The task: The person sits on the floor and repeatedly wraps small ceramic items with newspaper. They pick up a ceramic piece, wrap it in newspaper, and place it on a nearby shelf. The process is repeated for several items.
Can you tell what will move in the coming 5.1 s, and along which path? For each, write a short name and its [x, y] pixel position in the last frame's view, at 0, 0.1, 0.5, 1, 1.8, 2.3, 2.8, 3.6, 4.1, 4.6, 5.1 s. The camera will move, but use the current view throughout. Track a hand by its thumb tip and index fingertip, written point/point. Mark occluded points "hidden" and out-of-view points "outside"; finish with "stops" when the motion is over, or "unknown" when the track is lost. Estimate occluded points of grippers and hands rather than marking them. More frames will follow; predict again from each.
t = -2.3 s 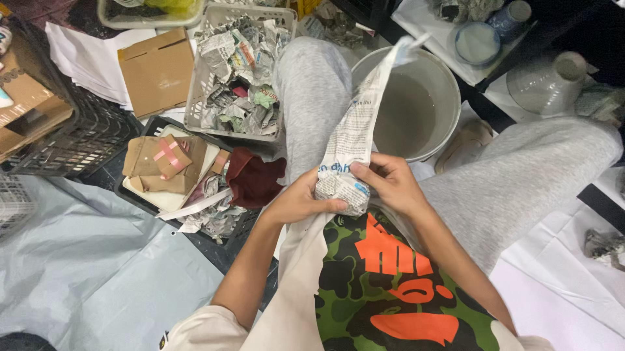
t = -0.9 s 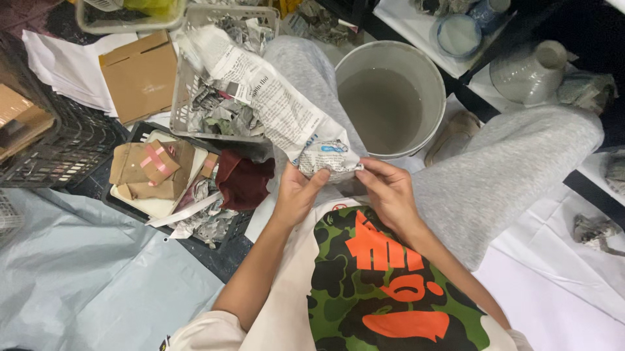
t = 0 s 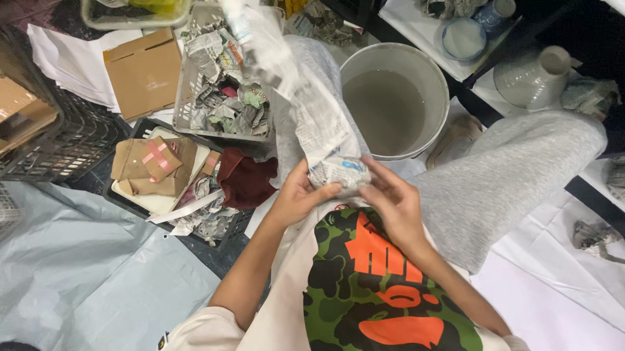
newspaper-wrapped ceramic piece with blue print: [338, 171] [348, 187] [339, 189] [345, 203] [358, 198] [352, 194] [350, 194] [347, 195] [352, 198] [337, 192] [335, 191]
left hand: [335, 188]/[332, 157] [342, 201]/[344, 168] [331, 198]/[334, 169] [327, 184]/[351, 171] [343, 202]/[360, 180] [351, 194]/[361, 165] [353, 186]/[358, 171] [352, 192]/[347, 186] [361, 211]/[355, 166] [346, 198]/[344, 163] [330, 199]/[349, 164]
right hand: [366, 191]/[367, 161] [384, 175]/[359, 157] [376, 181]/[369, 167] [365, 240]/[363, 234] [371, 185]/[366, 176] [371, 196]/[368, 195] [367, 202]/[361, 196] [375, 183]/[373, 175] [364, 195]/[359, 176] [351, 217]/[340, 178] [341, 227]/[334, 194]

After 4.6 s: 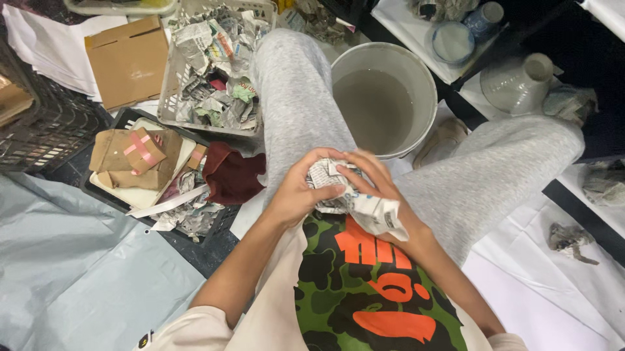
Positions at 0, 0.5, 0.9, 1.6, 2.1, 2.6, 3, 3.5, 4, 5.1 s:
newspaper-wrapped ceramic piece with blue print: [334, 185] [332, 184] [337, 184] [348, 180] [343, 175] [338, 179] [358, 170] [353, 153] [362, 109] [407, 5]
left hand: [343, 191]/[342, 157] [326, 192]/[347, 158] [338, 163]/[349, 160] [350, 178]/[358, 159] [335, 161]/[345, 148] [333, 157]/[346, 154] [330, 150]/[359, 157] [354, 143]/[363, 133] [375, 98]/[375, 94] outside/[405, 6]
right hand: [348, 210]/[338, 171] [337, 220]/[332, 186] [342, 221]/[329, 205] [368, 165]/[370, 155] [365, 169]/[354, 152] [348, 206]/[332, 192] [374, 157]/[371, 140] [378, 154]/[372, 135] [379, 119]/[377, 103] [411, 28]/[410, 26]

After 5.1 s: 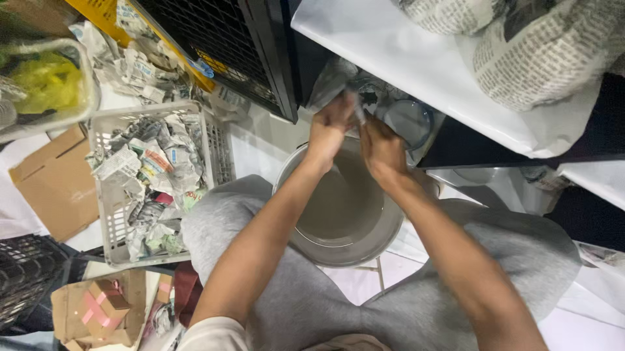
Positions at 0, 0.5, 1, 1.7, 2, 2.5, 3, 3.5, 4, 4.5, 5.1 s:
newspaper-wrapped ceramic piece with blue print: [355, 105] hidden hidden [355, 59] stops
crumpled newspaper scrap with blue patch: hidden hidden hidden hidden hidden hidden hidden [144, 228] [129, 230] [17, 290] [107, 195]
left hand: [348, 98]/[353, 97] [352, 101]/[347, 82] [353, 113]/[340, 87] [320, 180]/[318, 176] [224, 235]/[209, 215] [183, 197]/[175, 194] [194, 201]/[187, 191] [194, 185]/[166, 166] [163, 205]/[150, 191] [60, 296]/[43, 271] [146, 219]/[139, 210]
right hand: [365, 127]/[364, 121] [365, 65]/[354, 59] [362, 66]/[356, 63] [323, 150]/[317, 153] [232, 197]/[237, 204] [175, 274]/[166, 260] [178, 265]/[168, 253] [180, 265]/[168, 252] [175, 264]/[164, 249] [180, 271]/[168, 258] [186, 268]/[174, 252]

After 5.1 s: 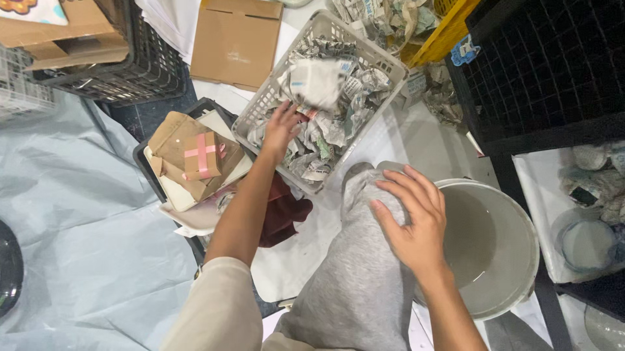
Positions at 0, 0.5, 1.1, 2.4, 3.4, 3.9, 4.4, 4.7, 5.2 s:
newspaper strip with black headlines: hidden [310, 138] [320, 138] [432, 216] [423, 225] [426, 212] stops
newspaper piece with green photo: hidden hidden hidden hidden hidden hidden hidden [278, 116] [303, 109]
crumpled newspaper scrap with blue patch: [317, 83] [342, 81] [342, 81] [342, 81] [342, 81] [342, 81] [318, 48] hidden hidden
crumpled white newspaper scrap: hidden hidden hidden [314, 131] [269, 98] [320, 112] [355, 104] [322, 124] hidden
newspaper scrap with orange and yellow stripes: [307, 113] [307, 113] [307, 113] [307, 113] [307, 113] [307, 113] [349, 60] [333, 84] [333, 84]
left hand: [293, 118]/[292, 107] [301, 140]/[297, 140] [307, 144]/[297, 119] [300, 144]/[295, 122] [255, 101]/[247, 98] [322, 124]/[313, 118] [337, 138]/[329, 114] [286, 141]/[283, 120] [290, 117]/[288, 115]
right hand: [373, 204]/[379, 185] [378, 197]/[384, 178] [367, 203]/[395, 161] [452, 191]/[467, 177] [428, 206]/[458, 187] [429, 203]/[456, 183] [432, 201]/[452, 187] [429, 202]/[449, 184] [428, 200]/[449, 182]

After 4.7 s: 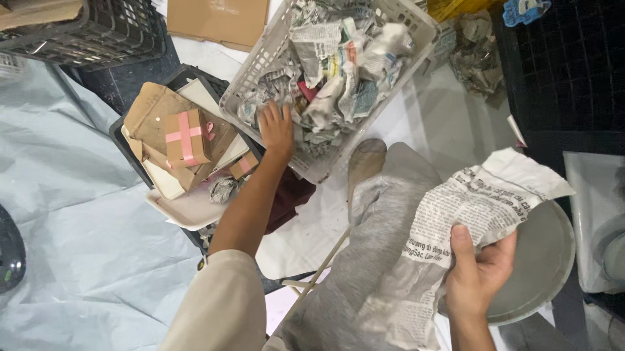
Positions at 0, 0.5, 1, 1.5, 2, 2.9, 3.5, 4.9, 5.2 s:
small white dish with blue rim: outside outside outside outside outside outside outside [583, 286] [412, 316]
newspaper strip with black headlines: [452, 239] [449, 241] [431, 261] [500, 309] [531, 332] outside [421, 316] [427, 329] [411, 308]
newspaper piece with green photo: [276, 93] [305, 88] [349, 172] [459, 258] outside [420, 321] [380, 266] [380, 287] [365, 267]
left hand: [285, 122]/[282, 98] [289, 98]/[288, 95] [337, 201]/[328, 171] [392, 272]/[387, 254] [447, 332]/[435, 311] [393, 334]/[411, 293] [378, 306]/[380, 287] [396, 337]/[401, 308] [374, 313]/[386, 282]
right hand: [458, 225]/[485, 204] [458, 225]/[486, 203] [445, 254]/[535, 249] [510, 304]/[534, 289] [523, 328]/[576, 313] outside/[564, 334] [423, 326]/[474, 299] [563, 317]/[543, 307] [436, 334]/[419, 332]

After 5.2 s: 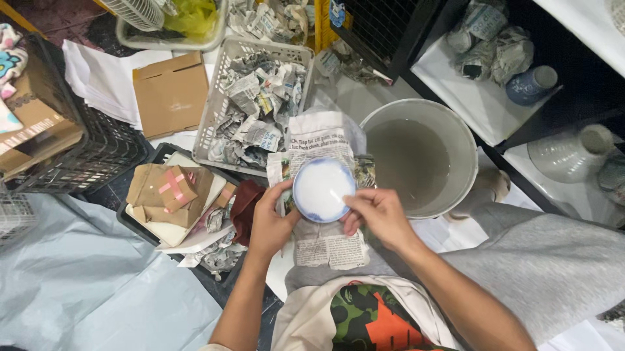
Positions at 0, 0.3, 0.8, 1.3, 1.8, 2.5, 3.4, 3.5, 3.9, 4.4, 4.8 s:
small white dish with blue rim: [323, 190] [318, 195] [318, 194] [319, 194] [329, 197] [329, 200] [329, 204] [330, 204] [331, 206] [327, 207] [328, 199]
newspaper strip with black headlines: [325, 190] [322, 192] [323, 195] [325, 202] [336, 213] [332, 206] [331, 212] [331, 212] [327, 216] [323, 216] [328, 199]
newspaper piece with green photo: [279, 175] [277, 185] [281, 181] [291, 172] [318, 175] [316, 178] [316, 183] [314, 184] [312, 186] [308, 186] [318, 222]
left hand: [306, 207]/[298, 179] [281, 205]/[263, 168] [298, 205]/[291, 175] [305, 194]/[291, 159] [301, 193]/[311, 196] [309, 193]/[321, 188] [317, 188]/[324, 179] [328, 184]/[322, 179] [329, 184]/[326, 178] [326, 183]/[324, 178] [319, 184]/[323, 169]
right hand: [349, 198]/[344, 206] [342, 202]/[340, 213] [341, 202]/[338, 213] [340, 202]/[338, 213] [350, 191]/[351, 190] [341, 175]/[336, 161] [340, 217]/[323, 194] [345, 223]/[328, 200] [360, 224]/[342, 220] [350, 230]/[344, 222] [335, 210]/[347, 200]

